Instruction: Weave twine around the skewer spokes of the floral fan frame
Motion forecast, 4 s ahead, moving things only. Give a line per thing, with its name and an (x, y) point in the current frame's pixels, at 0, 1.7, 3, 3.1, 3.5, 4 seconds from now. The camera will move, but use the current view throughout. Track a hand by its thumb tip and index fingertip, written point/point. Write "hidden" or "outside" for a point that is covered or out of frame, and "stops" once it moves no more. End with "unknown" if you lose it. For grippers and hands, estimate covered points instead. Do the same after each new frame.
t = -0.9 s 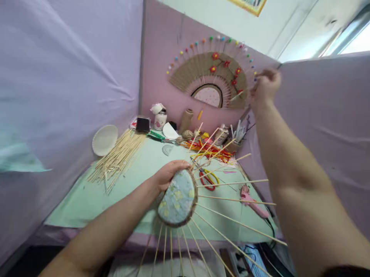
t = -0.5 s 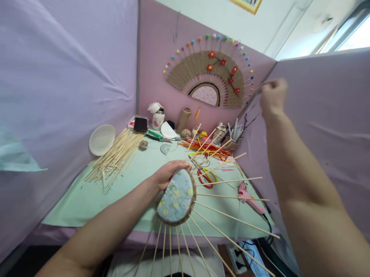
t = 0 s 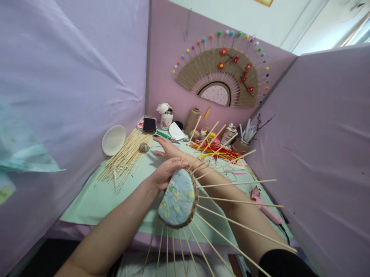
strand of jute twine: hidden hidden (202, 191) (200, 191) (202, 194) (227, 186)
left hand: (189, 164)/(190, 166) (188, 164)/(188, 167) (193, 167)/(193, 169) (193, 171)/(192, 171) (191, 179)/(197, 179) (192, 180)/(198, 181)

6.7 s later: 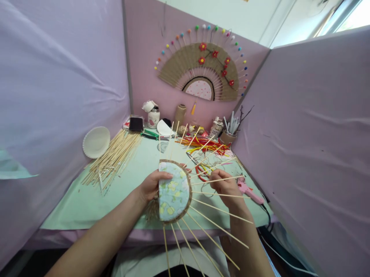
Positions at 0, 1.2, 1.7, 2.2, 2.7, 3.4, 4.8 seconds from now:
floral fan frame with skewer spokes: (174, 191) (163, 176) (162, 175) (162, 177) (158, 172) (160, 169) (170, 166)
strand of jute twine: (206, 182) (187, 197) (192, 193) (213, 170) (207, 178) (179, 193) (204, 183)
left hand: (173, 177)/(183, 166) (156, 161)/(163, 148) (154, 161)/(162, 146) (157, 162)/(167, 149) (152, 157)/(159, 144) (152, 156)/(158, 143) (170, 165)/(169, 161)
right hand: (210, 173)/(214, 180) (188, 201)/(195, 205) (192, 194)/(199, 198) (226, 162)/(229, 171) (213, 175)/(215, 179) (187, 189)/(183, 169) (211, 181)/(207, 181)

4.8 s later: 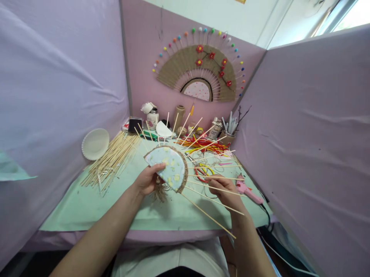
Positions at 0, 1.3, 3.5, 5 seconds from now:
floral fan frame with skewer spokes: (168, 166) (167, 162) (190, 148) (181, 151)
strand of jute twine: (202, 183) hidden (198, 174) (235, 175)
left hand: (168, 165)/(168, 162) (166, 161)/(165, 157) (198, 150)/(204, 152) (184, 156)/(187, 148)

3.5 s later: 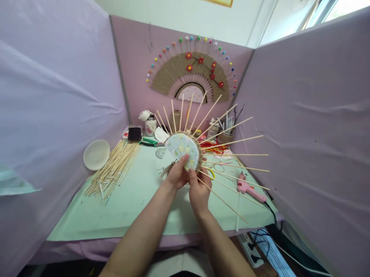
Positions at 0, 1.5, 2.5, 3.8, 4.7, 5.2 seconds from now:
floral fan frame with skewer spokes: (184, 152) (177, 155) (168, 153) (174, 154) (166, 152) (166, 152)
strand of jute twine: (193, 176) (230, 174) (190, 183) (228, 177) (179, 187) (185, 186)
left hand: (191, 153)/(198, 154) (180, 159)/(183, 151) (170, 151)/(177, 149) (179, 155)/(180, 148) (169, 150)/(175, 148) (168, 149)/(177, 150)
right hand: (191, 168)/(189, 163) (247, 168)/(245, 170) (191, 189)/(194, 195) (240, 170)/(239, 174) (177, 192)/(177, 198) (184, 192)/(184, 196)

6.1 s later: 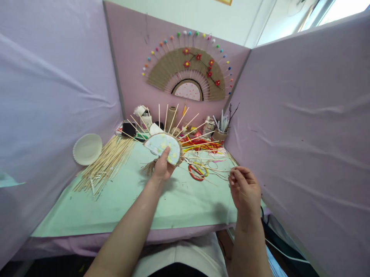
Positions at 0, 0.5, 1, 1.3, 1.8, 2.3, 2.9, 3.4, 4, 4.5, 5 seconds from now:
floral fan frame with skewer spokes: (164, 148) (165, 148) (157, 148) (156, 147) (165, 148) (164, 147) (165, 147) (171, 149) (193, 164) stops
strand of jute twine: (223, 172) (223, 175) (192, 176) (176, 181) (179, 180) (180, 181) (212, 175) (219, 172) (219, 168) (219, 170) (221, 170)
left hand: (169, 147)/(171, 143) (170, 147)/(171, 143) (160, 144)/(166, 144) (157, 143)/(166, 142) (180, 153)/(176, 143) (178, 152)/(175, 146) (180, 154)/(175, 144) (181, 157)/(180, 147) (200, 175)/(204, 172) (201, 178)/(204, 175) (202, 183)/(205, 178)
right hand: (235, 170)/(237, 168) (243, 172)/(244, 171) (197, 179)/(195, 179) (178, 187)/(175, 190) (179, 188)/(176, 191) (181, 190)/(177, 193) (219, 180)/(216, 177) (226, 174)/(226, 173) (223, 166)/(222, 168) (223, 168)/(223, 170) unknown

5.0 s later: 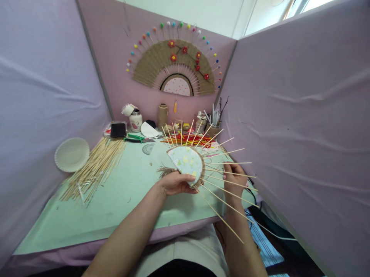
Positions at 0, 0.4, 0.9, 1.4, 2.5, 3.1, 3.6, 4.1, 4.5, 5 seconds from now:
floral fan frame with skewer spokes: (187, 163) (180, 158) (164, 150) (180, 157) (187, 165) (173, 157) (179, 160) (185, 164) (186, 165) (179, 160)
strand of jute twine: (214, 165) (217, 165) (223, 168) (212, 164) (221, 166) (226, 169) (211, 161) (208, 157) (211, 158) (214, 161)
left hand: (195, 179)/(198, 174) (190, 172)/(191, 166) (176, 160)/(175, 152) (187, 172)/(190, 167) (194, 181)/(196, 172) (181, 169)/(181, 163) (181, 175)/(188, 166) (186, 181)/(196, 170) (186, 181)/(196, 168) (182, 177)/(188, 165)

